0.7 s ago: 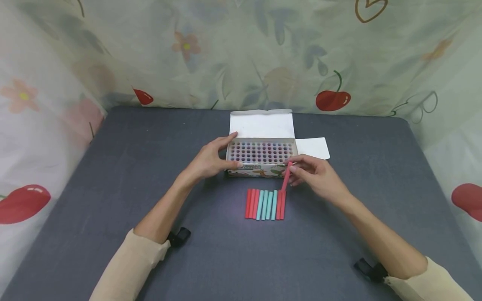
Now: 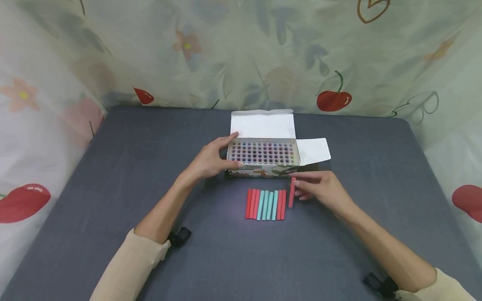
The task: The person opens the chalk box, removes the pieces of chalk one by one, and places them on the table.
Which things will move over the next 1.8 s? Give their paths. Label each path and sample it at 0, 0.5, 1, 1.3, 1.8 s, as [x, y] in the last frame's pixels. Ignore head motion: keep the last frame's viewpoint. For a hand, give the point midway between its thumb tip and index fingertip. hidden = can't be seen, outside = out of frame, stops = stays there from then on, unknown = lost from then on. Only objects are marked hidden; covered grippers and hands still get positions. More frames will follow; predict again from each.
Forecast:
red chalk stick: [292, 192] [291, 201] [291, 205] [288, 205] [286, 206]
right hand: [289, 179] [289, 187] [290, 190] [289, 191] [292, 185]

